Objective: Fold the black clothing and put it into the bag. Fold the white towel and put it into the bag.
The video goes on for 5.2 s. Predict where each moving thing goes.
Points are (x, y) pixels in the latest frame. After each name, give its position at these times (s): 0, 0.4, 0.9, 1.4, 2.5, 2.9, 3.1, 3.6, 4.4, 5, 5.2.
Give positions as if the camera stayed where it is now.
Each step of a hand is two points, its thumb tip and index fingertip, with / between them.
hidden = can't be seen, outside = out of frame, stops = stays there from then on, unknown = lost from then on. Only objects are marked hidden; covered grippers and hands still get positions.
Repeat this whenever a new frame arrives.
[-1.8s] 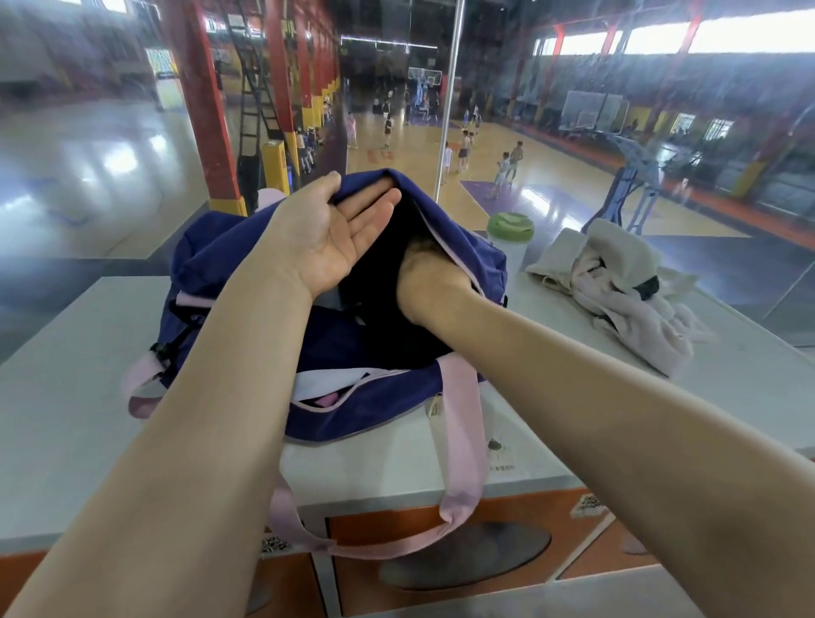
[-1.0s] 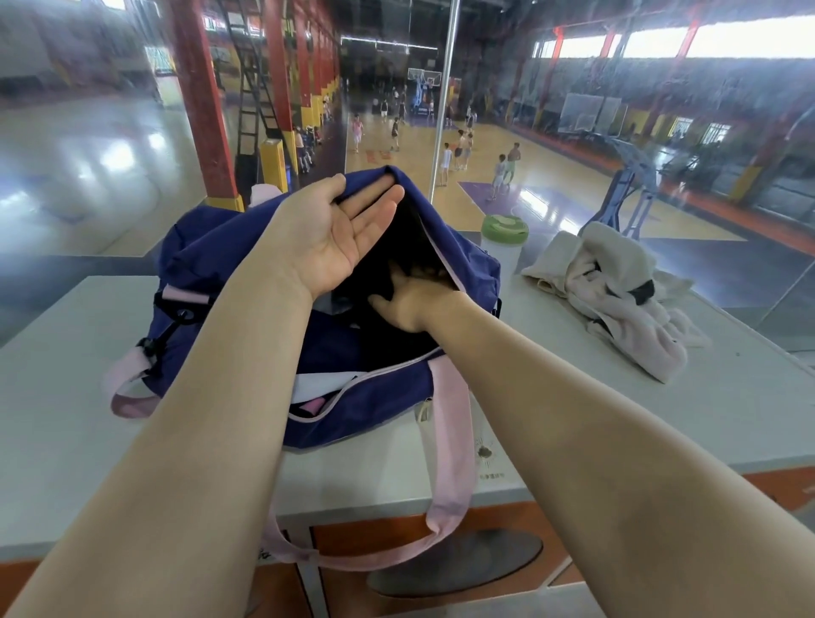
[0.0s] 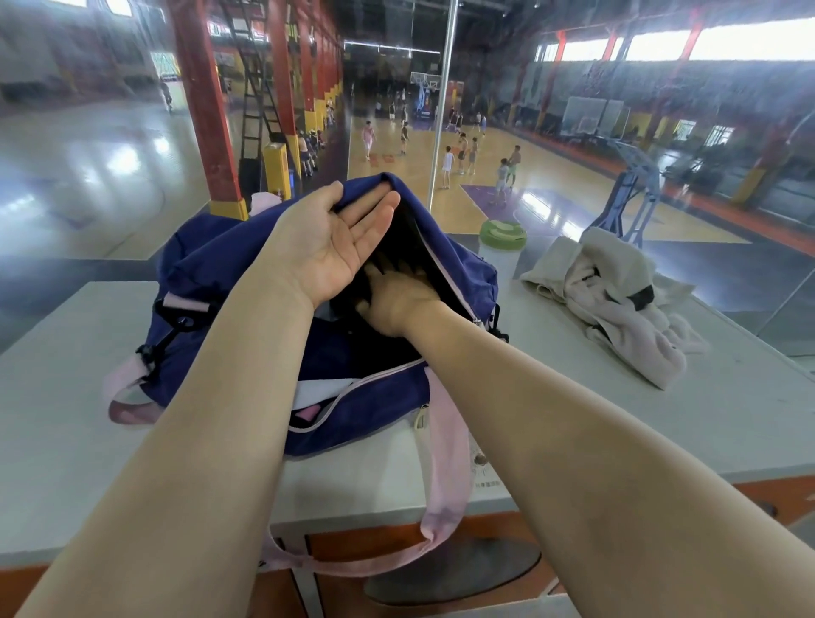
navy duffel bag with pink straps: (329, 319) (330, 321) (318, 315) (308, 325) stops
black clothing: (379, 338) (365, 340) (394, 322) stops
white towel with black lettered stripe: (630, 313) (630, 313) (630, 313) (630, 313) (632, 380) (599, 404) (559, 383) (563, 412) (594, 451) (573, 437) (565, 431)
left hand: (344, 186)/(381, 184) (365, 192)/(397, 209) (417, 372)/(414, 380) (519, 320)/(528, 328) (631, 415)/(624, 337) (629, 372)/(609, 341) (569, 326)/(559, 297) (583, 451)/(563, 430) (707, 497)/(633, 465) (574, 414)/(552, 396) (522, 385)/(507, 365)
right hand: (354, 300)/(361, 260) (373, 320)/(383, 276) (463, 378)/(452, 373) (551, 343)/(536, 328) (679, 355)/(664, 357) (664, 400)/(642, 394) (667, 382)/(650, 356) (642, 387)/(676, 355) (627, 399)/(642, 374) (716, 403)/(733, 377) (714, 406)/(731, 354)

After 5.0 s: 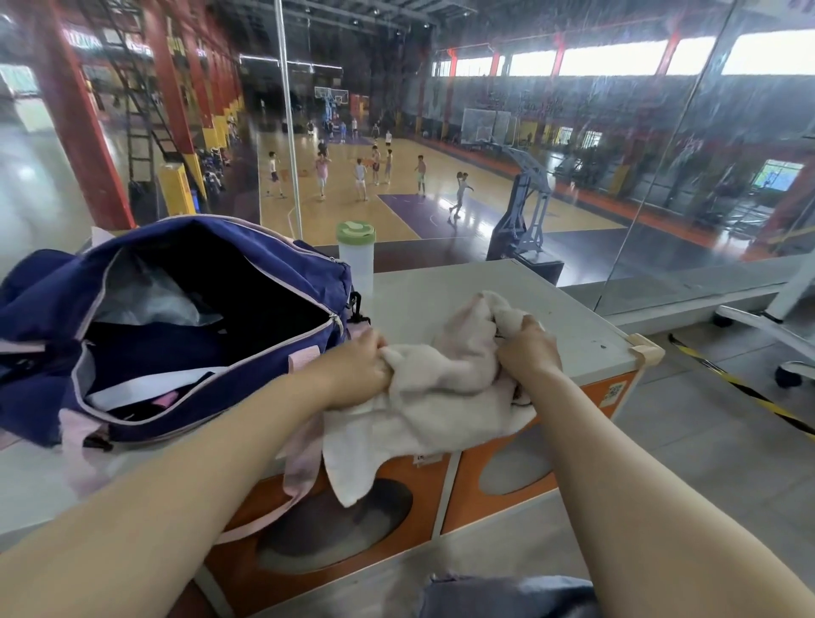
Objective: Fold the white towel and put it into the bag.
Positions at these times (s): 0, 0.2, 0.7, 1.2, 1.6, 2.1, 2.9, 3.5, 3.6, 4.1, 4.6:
white towel with black lettered stripe: (427, 389) (419, 386) (424, 386) (422, 383) (420, 379) (417, 379) (401, 390) (277, 391) (187, 412) outside outside
left hand: (395, 361)/(384, 352) (360, 347)/(349, 335) (384, 392)/(364, 350) (351, 302)/(333, 322) (350, 297)/(365, 292) (361, 260)/(367, 267) (377, 276)/(378, 283) (98, 196)/(129, 206) outside outside unknown
right hand: (506, 339)/(521, 319) (505, 341)/(515, 302) (497, 346)/(481, 303) (517, 293)/(523, 305) (533, 311)/(529, 296) (467, 261)/(469, 281) (421, 305)/(395, 285) (295, 327)/(321, 313) (213, 321)/(244, 318) outside outside

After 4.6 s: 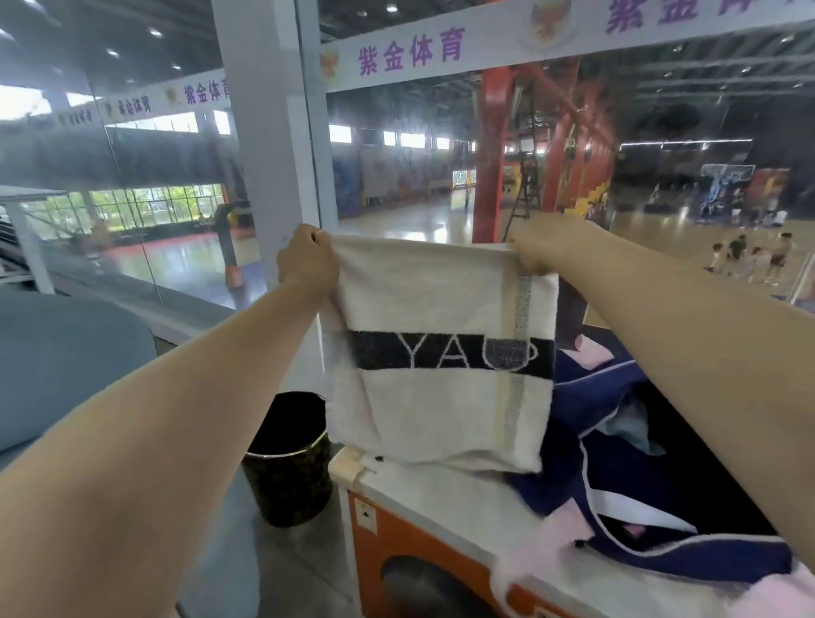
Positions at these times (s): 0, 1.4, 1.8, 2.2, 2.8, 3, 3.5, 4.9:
white towel with black lettered stripe: (439, 353) (440, 436) (431, 354) (447, 303) (462, 356) (456, 357) (445, 422) outside
left hand: (311, 237)/(320, 247) (302, 389)/(311, 392) (305, 281)/(315, 284) (311, 228)/(317, 231) (283, 234)/(296, 238) (278, 229)/(291, 231) (372, 216)/(394, 222) outside
right hand: (537, 259)/(528, 250) (543, 413)/(519, 420) (549, 270)/(532, 260) (582, 215)/(555, 206) (629, 200)/(610, 207) (608, 213)/(587, 219) (495, 234)/(495, 235) outside

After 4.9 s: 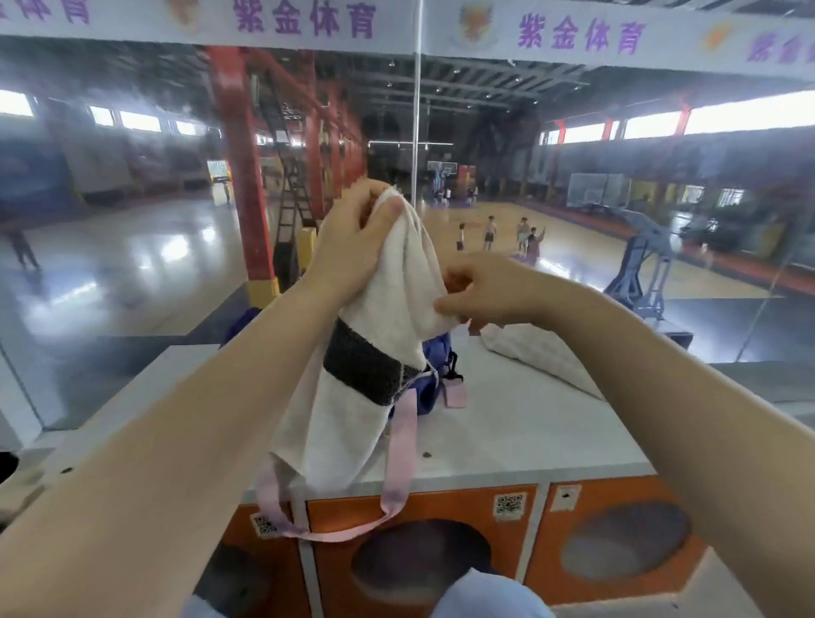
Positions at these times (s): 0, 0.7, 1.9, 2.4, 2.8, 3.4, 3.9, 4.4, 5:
navy duffel bag with pink straps: (430, 370) (430, 370) (430, 370) (430, 370) (430, 370) (430, 370) (284, 365) (253, 350) (286, 331)
white towel with black lettered stripe: (367, 344) (503, 263) (531, 373) (526, 397) (524, 399) (519, 375) (403, 386) (348, 382) (317, 377)
left hand: (395, 199)/(401, 200) (468, 155)/(465, 166) (494, 316)/(492, 321) (493, 420)/(492, 416) (499, 402)/(485, 398) (474, 407)/(476, 403) (285, 353)/(260, 331) (266, 312)/(271, 295) (270, 282)/(280, 277)
right hand: (436, 305)/(439, 301) (571, 155)/(558, 155) (586, 319)/(573, 323) (574, 436)/(566, 427) (555, 403)/(578, 410) (537, 354)/(534, 356) (425, 346)/(400, 338) (333, 329)/(328, 333) (287, 327)/(290, 327)

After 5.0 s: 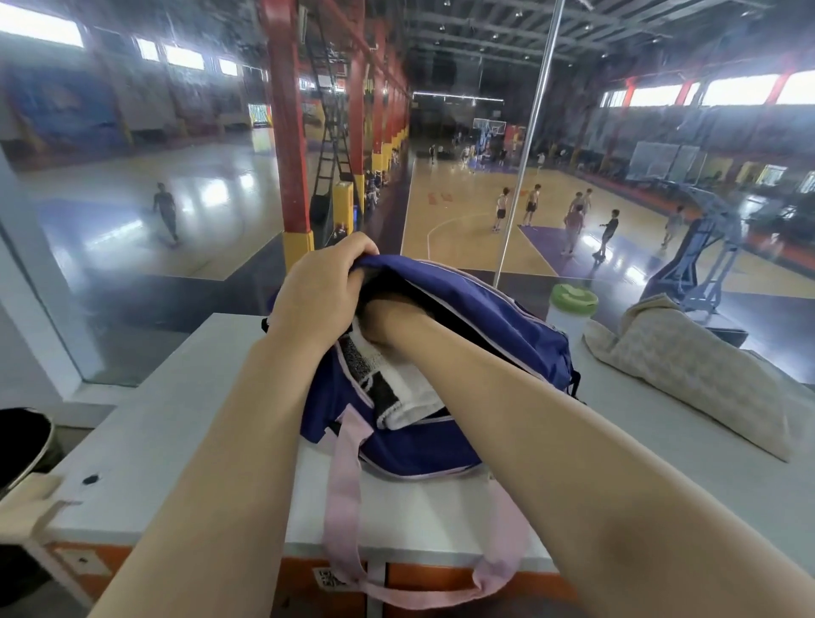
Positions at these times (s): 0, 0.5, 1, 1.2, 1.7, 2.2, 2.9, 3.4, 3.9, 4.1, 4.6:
navy duffel bag with pink straps: (414, 363) (425, 371) (429, 358) (427, 354) (425, 357) (447, 378) (584, 422) stops
white towel with black lettered stripe: (395, 382) (400, 383) (404, 351) (402, 350) (404, 353) (412, 387) (481, 392) stops
cream checked towel: (688, 370) (688, 370) (688, 370) (688, 370) (688, 370) (688, 370) (724, 372) (706, 378) (700, 445) (692, 441) (660, 444)
left hand: (360, 263)/(374, 255) (343, 288)/(360, 277) (351, 261)/(376, 248) (353, 259)/(377, 245) (349, 271)/(372, 257) (432, 314)/(467, 287) (637, 437)/(654, 420) (638, 464)/(642, 438) (687, 467)/(672, 414) (680, 484)/(665, 460) (591, 411)/(596, 407)
right hand: (367, 319)/(367, 317) (354, 332)/(357, 307) (333, 347)/(331, 317) (329, 341)/(335, 314) (331, 331)/(338, 332) (430, 369)/(429, 364) (739, 439)/(741, 408) (743, 431)/(745, 436) (657, 516)/(649, 517) (725, 508)/(706, 494) (718, 508)/(716, 486)

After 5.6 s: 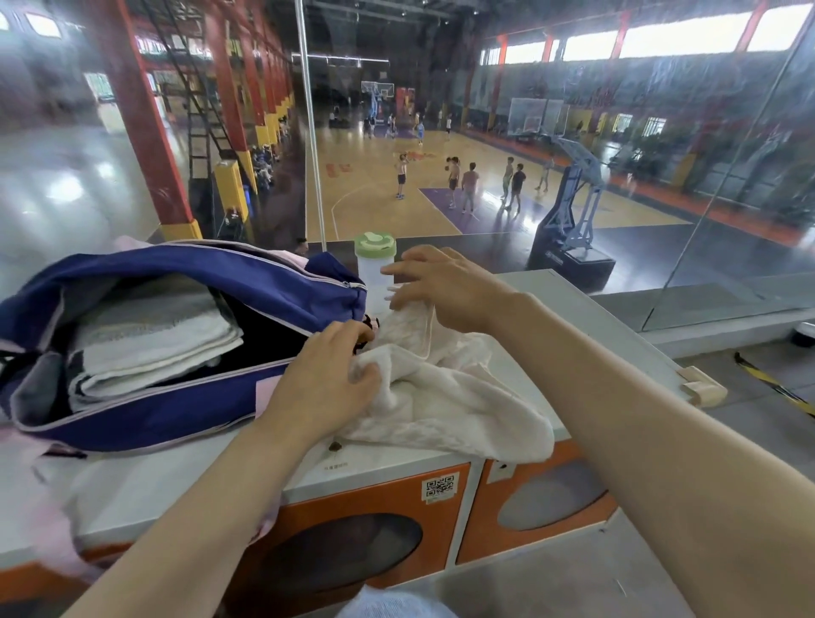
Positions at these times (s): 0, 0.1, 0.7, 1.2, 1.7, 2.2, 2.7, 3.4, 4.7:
cream checked towel: (439, 389) (439, 387) (437, 360) (497, 316) (523, 281) (501, 244) (485, 362) (485, 390) (497, 384)
left hand: (375, 359)/(375, 328) (374, 362)/(373, 337) (332, 327)/(329, 334) (368, 172)/(376, 161) (353, 139)/(364, 159) (326, 65)/(326, 43) (370, 227)/(374, 227) (372, 364)/(382, 360) (500, 408)/(506, 384)
right hand: (433, 290)/(386, 298) (426, 291)/(386, 306) (504, 256)/(514, 267) (654, 137)/(633, 155) (740, 80)/(766, 94) (752, 48)/(746, 71) (624, 235)/(626, 246) (606, 382)/(603, 374) (619, 341)/(618, 347)

